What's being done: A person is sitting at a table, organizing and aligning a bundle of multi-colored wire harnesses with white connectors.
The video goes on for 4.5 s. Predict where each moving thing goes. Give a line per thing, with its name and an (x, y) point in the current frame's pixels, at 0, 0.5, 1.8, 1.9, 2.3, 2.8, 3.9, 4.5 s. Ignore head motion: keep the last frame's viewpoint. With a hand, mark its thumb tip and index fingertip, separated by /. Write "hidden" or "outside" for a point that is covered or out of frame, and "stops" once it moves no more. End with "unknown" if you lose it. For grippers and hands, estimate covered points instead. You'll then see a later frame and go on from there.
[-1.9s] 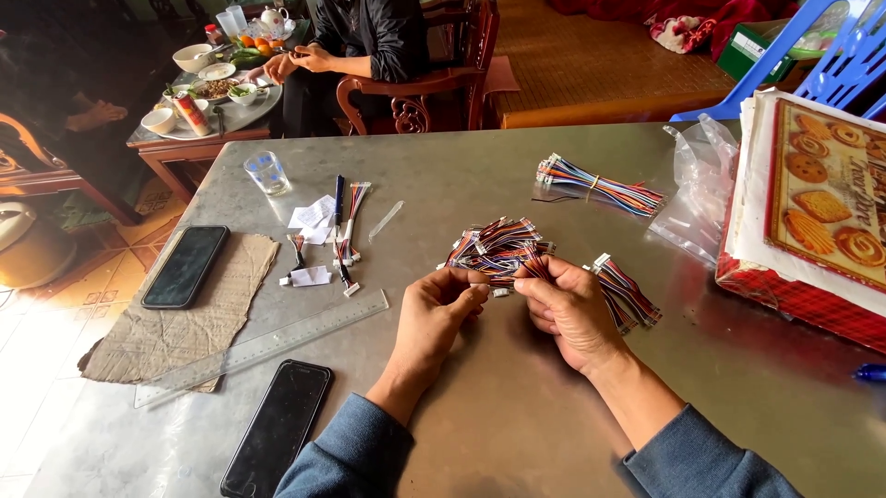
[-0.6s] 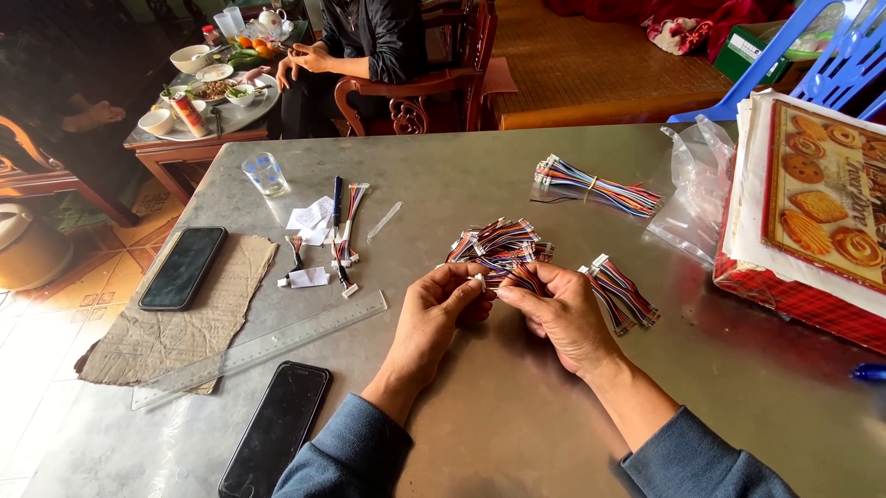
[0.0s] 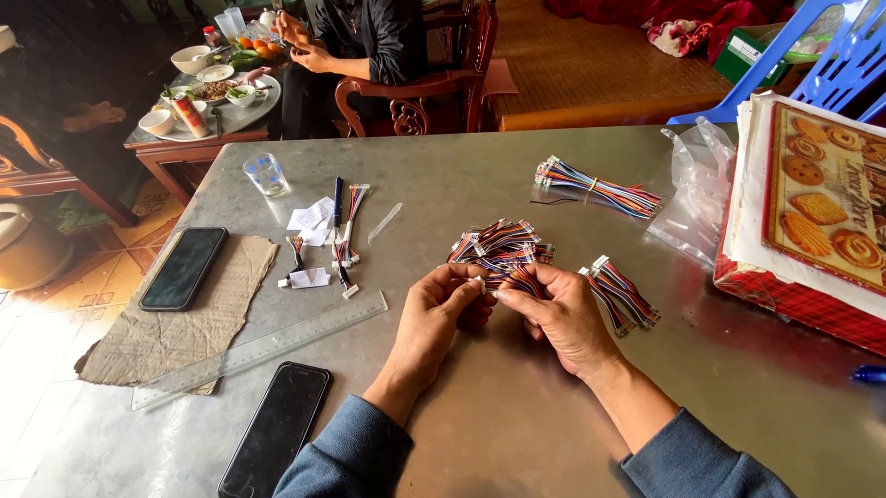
left hand: (479, 282)/(488, 275) (481, 285)/(488, 272) (490, 298)/(500, 276) (487, 298)/(497, 276) (489, 284)/(494, 280) (491, 296)/(497, 277) (488, 287)/(494, 282) (490, 301)/(496, 276)

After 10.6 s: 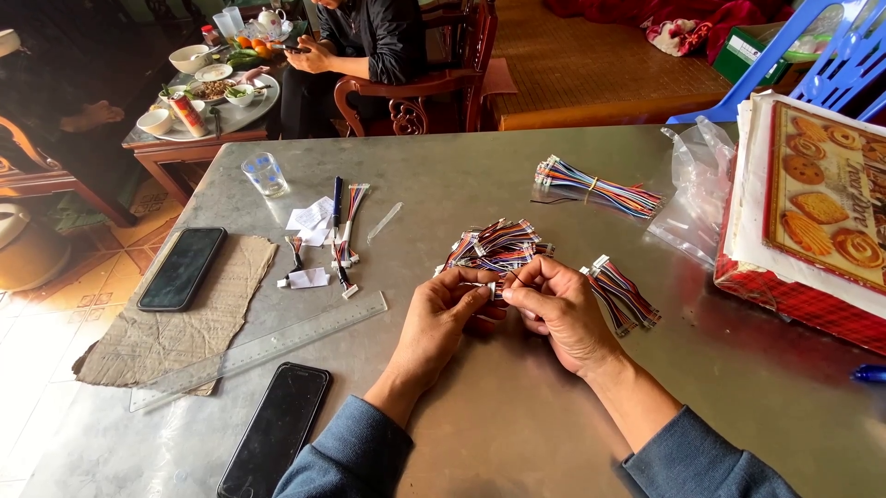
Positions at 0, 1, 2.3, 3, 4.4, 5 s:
multi-colored wire harness with white connectors: (497, 293) (492, 300) (591, 274) (594, 281) hidden hidden
multi-colored wire harness with white connectors: hidden hidden hidden hidden (495, 272) (539, 271)
left hand: (488, 289)/(497, 277) (488, 291)/(497, 280) (445, 261)/(451, 253) (456, 265)/(462, 266) (490, 287)/(495, 289) (465, 304)/(476, 293)
right hand: (505, 296)/(516, 292) (507, 288)/(515, 291) (575, 269)/(578, 268) (524, 285)/(523, 280) (500, 276)/(506, 281) (523, 264)/(523, 265)

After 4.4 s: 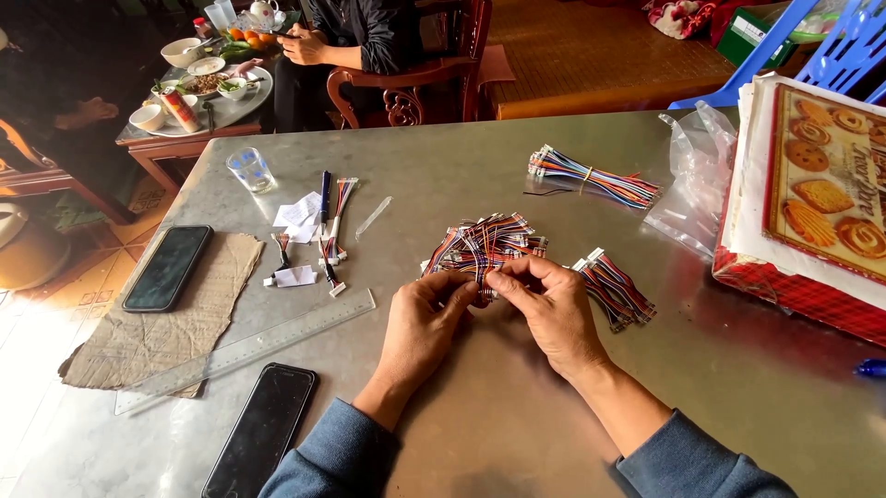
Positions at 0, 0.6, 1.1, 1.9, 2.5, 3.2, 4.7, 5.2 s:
multi-colored wire harness with white connectors: (482, 268) (527, 267) (523, 263) (510, 274) stops
left hand: (476, 284)/(483, 286) (452, 301)/(463, 290) (464, 307)/(459, 302) (463, 275)/(469, 266) (468, 281)/(475, 271) (480, 284)/(483, 280) (482, 285)/(486, 282) (479, 296)/(486, 272)
right hand: (487, 273)/(493, 278) (511, 260)/(511, 260) (506, 279)/(506, 274) (487, 288)/(493, 283) (482, 295)/(489, 292) (483, 289)/(493, 287) (483, 295)/(494, 288) (490, 298)/(502, 293)

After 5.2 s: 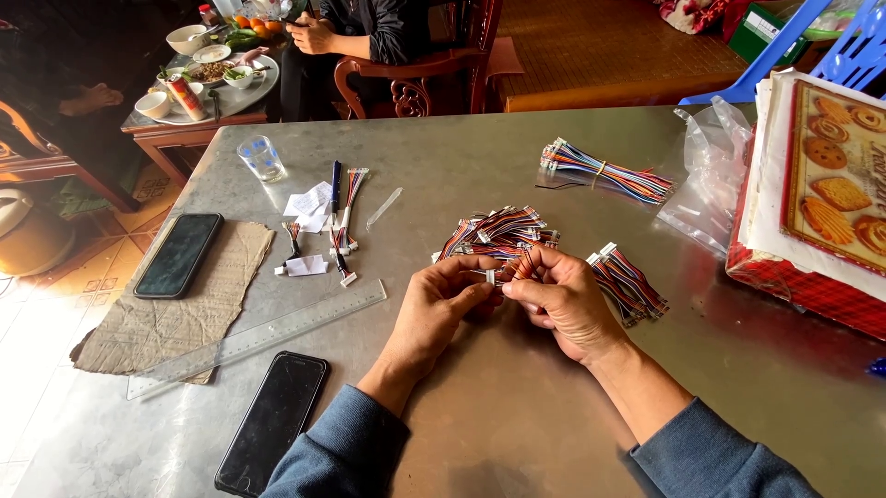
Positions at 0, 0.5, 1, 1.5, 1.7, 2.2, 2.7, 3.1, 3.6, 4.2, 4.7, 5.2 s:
multi-colored wire harness with white connectors: (518, 270) (514, 272) (516, 271) (514, 272) (512, 271) (508, 272) (506, 273) (504, 274) stops

